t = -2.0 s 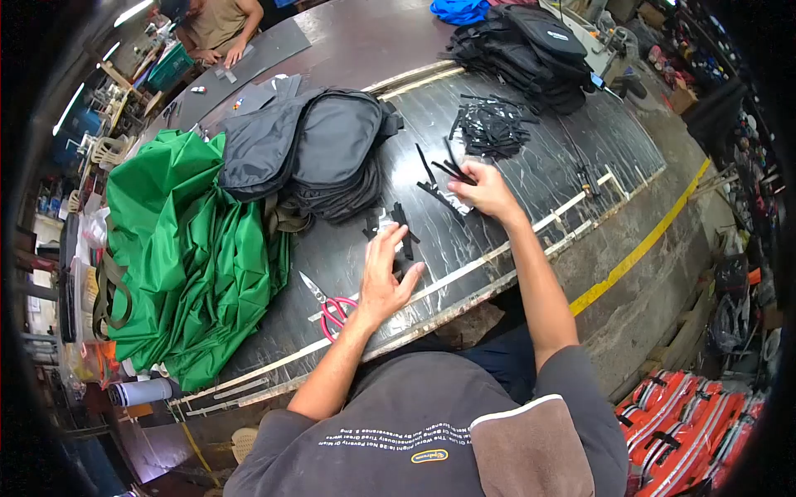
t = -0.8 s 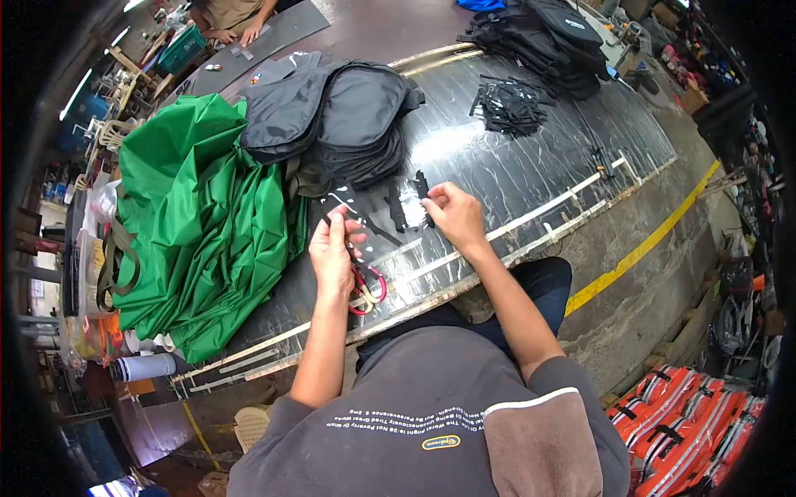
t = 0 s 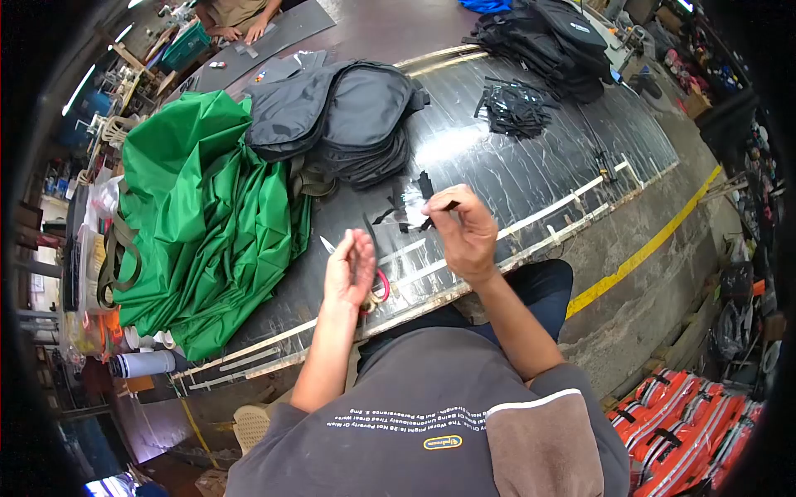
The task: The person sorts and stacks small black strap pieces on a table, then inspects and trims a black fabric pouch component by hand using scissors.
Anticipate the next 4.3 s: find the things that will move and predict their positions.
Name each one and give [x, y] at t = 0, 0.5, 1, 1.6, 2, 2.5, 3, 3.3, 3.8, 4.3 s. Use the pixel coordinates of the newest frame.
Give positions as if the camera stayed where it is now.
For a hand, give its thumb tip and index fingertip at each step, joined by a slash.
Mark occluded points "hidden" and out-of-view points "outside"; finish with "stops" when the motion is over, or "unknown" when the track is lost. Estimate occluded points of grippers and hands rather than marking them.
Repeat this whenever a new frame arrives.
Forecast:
neat stack of black-edged clear plastic pieces: [412, 205] [412, 205] [416, 198] [414, 199] [428, 184] [478, 116] [470, 118] [470, 129] [500, 194] [503, 198]
loose pile of black-edged clear plastic pieces: [515, 108] [515, 108] [515, 108] [513, 112] [510, 180] [505, 215] [474, 222] [416, 221] [397, 229] [397, 229]
left hand: [347, 230]/[356, 231] [346, 216]/[356, 211] [438, 229]/[425, 191] [437, 228]/[424, 190] [447, 210]/[438, 175] [506, 137]/[498, 105] [488, 273]/[491, 227] [416, 267]/[417, 223] [380, 229]/[370, 219] [430, 232]/[421, 229]
right hand: [427, 207]/[429, 203] [418, 196]/[424, 193] [434, 183]/[451, 175] [489, 90]/[519, 78] [487, 176]/[509, 145] [490, 190]/[515, 174] [462, 126]/[481, 108] [461, 148]/[472, 123] [483, 218]/[501, 188] [466, 229]/[468, 223]

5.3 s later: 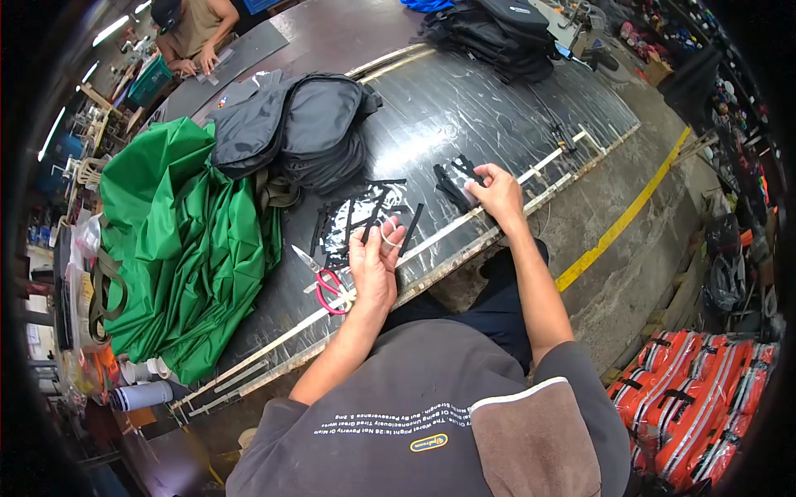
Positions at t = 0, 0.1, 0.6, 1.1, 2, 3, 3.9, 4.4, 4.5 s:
clear plastic piece with black edges: [393, 222] [393, 224] [457, 172] [461, 179] hidden hidden hidden hidden hidden
left hand: [373, 228]/[373, 226] [374, 228]/[374, 227] [384, 215]/[385, 214] [351, 221]/[340, 219] [359, 225]/[345, 200] [353, 211]/[350, 200] [364, 233]/[355, 220] [368, 203]/[379, 204] [376, 208]/[385, 207]
right hand: [468, 186]/[481, 173] [469, 180]/[485, 165] [471, 169]/[465, 166] [475, 175]/[487, 165] [462, 164]/[461, 166] [466, 164]/[464, 165] [461, 189]/[469, 180] [414, 211]/[411, 205] [426, 199]/[423, 194]

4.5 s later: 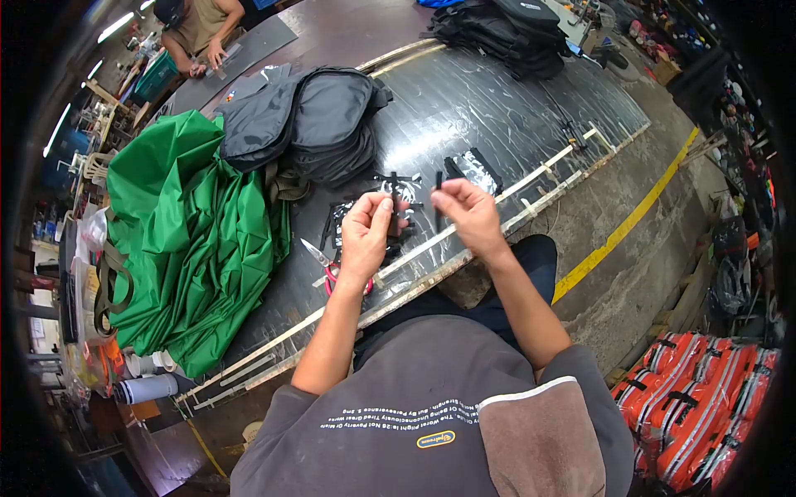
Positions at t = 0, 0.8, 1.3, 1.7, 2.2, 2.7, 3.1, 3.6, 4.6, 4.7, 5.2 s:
clear plastic piece with black edges: [417, 203] [473, 172] hidden hidden hidden hidden hidden hidden hidden hidden hidden
clear plastic piece with black edges: hidden hidden [388, 206] [418, 200] [472, 172] hidden hidden hidden hidden hidden hidden
clear plastic piece with black edges: hidden hidden hidden [393, 207] [400, 210] [414, 209] [475, 171] [475, 171] hidden hidden hidden
clear plastic piece with black edges: hidden hidden hidden hidden hidden hidden hidden [351, 204] [477, 171] [477, 170] hidden
left hand: [388, 202]/[396, 201] [378, 223]/[373, 217] [368, 208]/[374, 209] [382, 212]/[389, 212] [376, 213]/[384, 213] [392, 211]/[400, 208] [361, 200]/[363, 192] [366, 206]/[364, 203] [385, 211]/[379, 192] [387, 211]/[379, 195] [381, 203]/[372, 193]
right hand: [437, 194]/[434, 188] [484, 170]/[489, 164] [399, 231]/[402, 214] [429, 197]/[425, 191] [485, 168]/[493, 164] [434, 211]/[434, 198] [489, 166]/[494, 157] [480, 171]/[485, 164] [492, 167]/[501, 160] [494, 164]/[502, 157] [457, 186]/[461, 185]

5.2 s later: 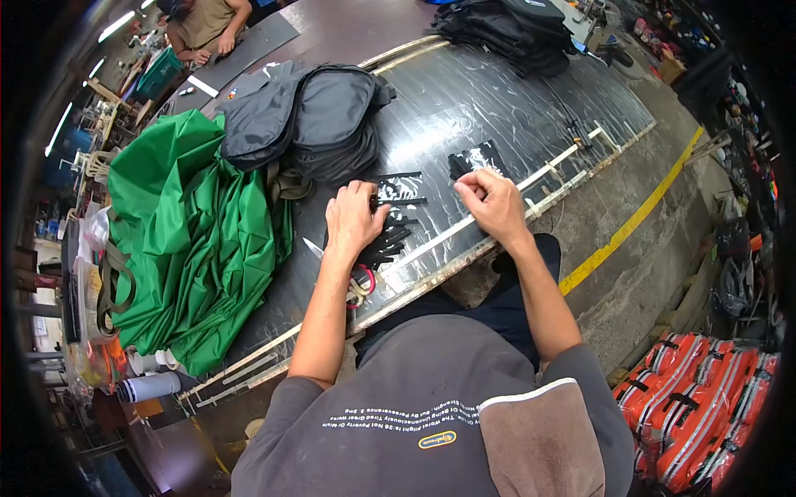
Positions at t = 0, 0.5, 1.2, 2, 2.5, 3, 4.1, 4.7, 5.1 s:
clear plastic piece with black edges: hidden [424, 211] [460, 220] [482, 169] hidden hidden hidden hidden hidden
clear plastic piece with black edges: hidden hidden hidden [397, 189] [461, 170] [481, 166] hidden hidden hidden
clear plastic piece with black edges: hidden hidden hidden hidden hidden hidden [460, 167] [483, 165] hidden
clear plastic piece with black edges: hidden hidden hidden hidden hidden hidden hidden [389, 201] [403, 190]
left hand: [384, 202]/[374, 193] [424, 227]/[427, 216] [449, 244]/[454, 234] [393, 186]/[393, 181] [422, 197]/[430, 176] [393, 222]/[383, 212] [385, 213]/[384, 201] [387, 208]/[386, 204] [383, 196]/[397, 194]
right hand: [460, 186]/[464, 185] [438, 193]/[436, 193] [473, 205]/[467, 193] [487, 143]/[499, 139] [467, 161]/[463, 166] [483, 157]/[505, 141] [468, 159]/[462, 153] [492, 152]/[505, 141] [409, 215]/[422, 196]

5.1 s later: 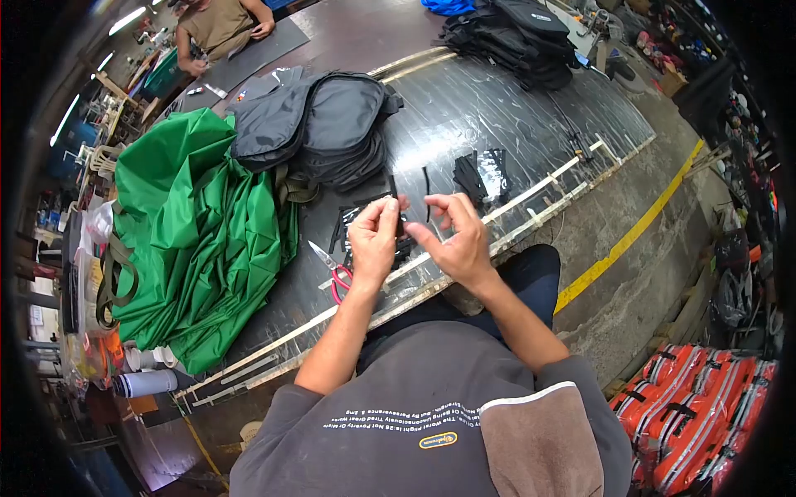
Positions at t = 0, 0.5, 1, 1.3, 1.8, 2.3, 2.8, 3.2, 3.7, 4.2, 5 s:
clear plastic piece with black edges: [410, 196] [480, 167] hidden hidden hidden hidden hidden hidden hidden hidden hidden
clear plastic piece with black edges: hidden hidden hidden [407, 199] [486, 175] [487, 172] hidden hidden hidden hidden hidden
clear plastic piece with black edges: hidden hidden hidden hidden hidden [379, 211] [405, 191] [422, 191] [485, 174] hidden hidden
clear plastic piece with black edges: hidden hidden hidden hidden hidden hidden hidden hidden hidden [373, 208] [410, 205]
left hand: [391, 201]/[404, 200] [369, 194]/[368, 187] [371, 207]/[369, 204] [383, 198]/[382, 196] [387, 223]/[375, 204] [385, 221]/[372, 212] [380, 193]/[380, 195] [394, 196]/[395, 197] [356, 195]/[352, 188] [368, 207]/[358, 204] [400, 201]/[401, 206]
right hand: [417, 220]/[429, 202] [486, 160]/[492, 155] [472, 181]/[481, 169] [417, 213]/[418, 207] [493, 167]/[505, 160] [489, 175]/[501, 160] [423, 213]/[425, 205] [444, 199]/[441, 193] [499, 169]/[504, 164] [477, 183]/[482, 176] [429, 231]/[438, 204]

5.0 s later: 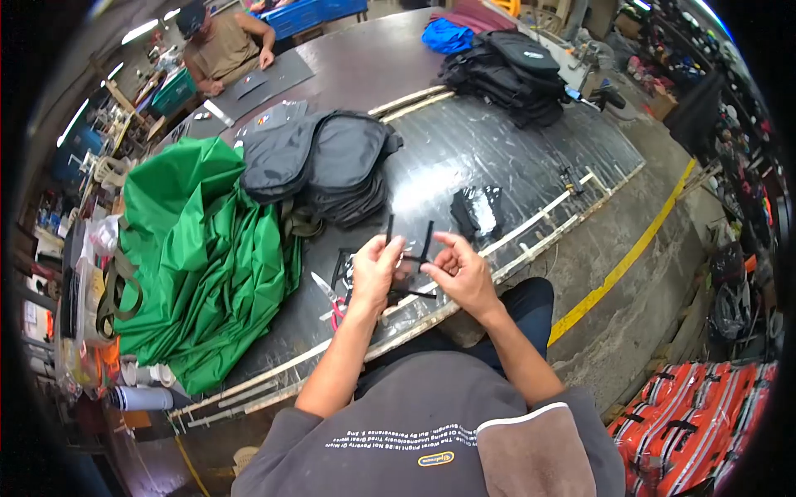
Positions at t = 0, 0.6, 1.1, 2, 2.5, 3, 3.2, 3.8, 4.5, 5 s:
clear plastic piece with black edges: [409, 242] [481, 211] hidden hidden hidden hidden hidden hidden hidden hidden
clear plastic piece with black edges: [412, 277] [399, 252] [419, 251] [414, 226] [484, 206] [480, 206] hidden hidden hidden hidden
clear plastic piece with black edges: hidden hidden hidden hidden hidden hidden [374, 254] [481, 204] hidden hidden
clear plastic piece with black edges: hidden hidden hidden hidden hidden hidden hidden hidden [467, 189] [476, 204]
left hand: [400, 238]/[401, 243] [390, 247]/[395, 251] [419, 242]/[426, 241] [418, 254]/[422, 244] [372, 261]/[366, 253] [371, 256]/[370, 245] [374, 253]/[374, 236] [379, 271]/[368, 259] [381, 249]/[376, 241] [382, 258]/[374, 256]
right hand: [427, 267]/[435, 241] [490, 205]/[497, 204] [456, 237]/[458, 237] [426, 233]/[427, 228] [494, 202]/[505, 196] [480, 205]/[492, 189] [436, 236]/[441, 220] [490, 206]/[500, 196] [471, 191]/[469, 194] [475, 199]/[485, 193]

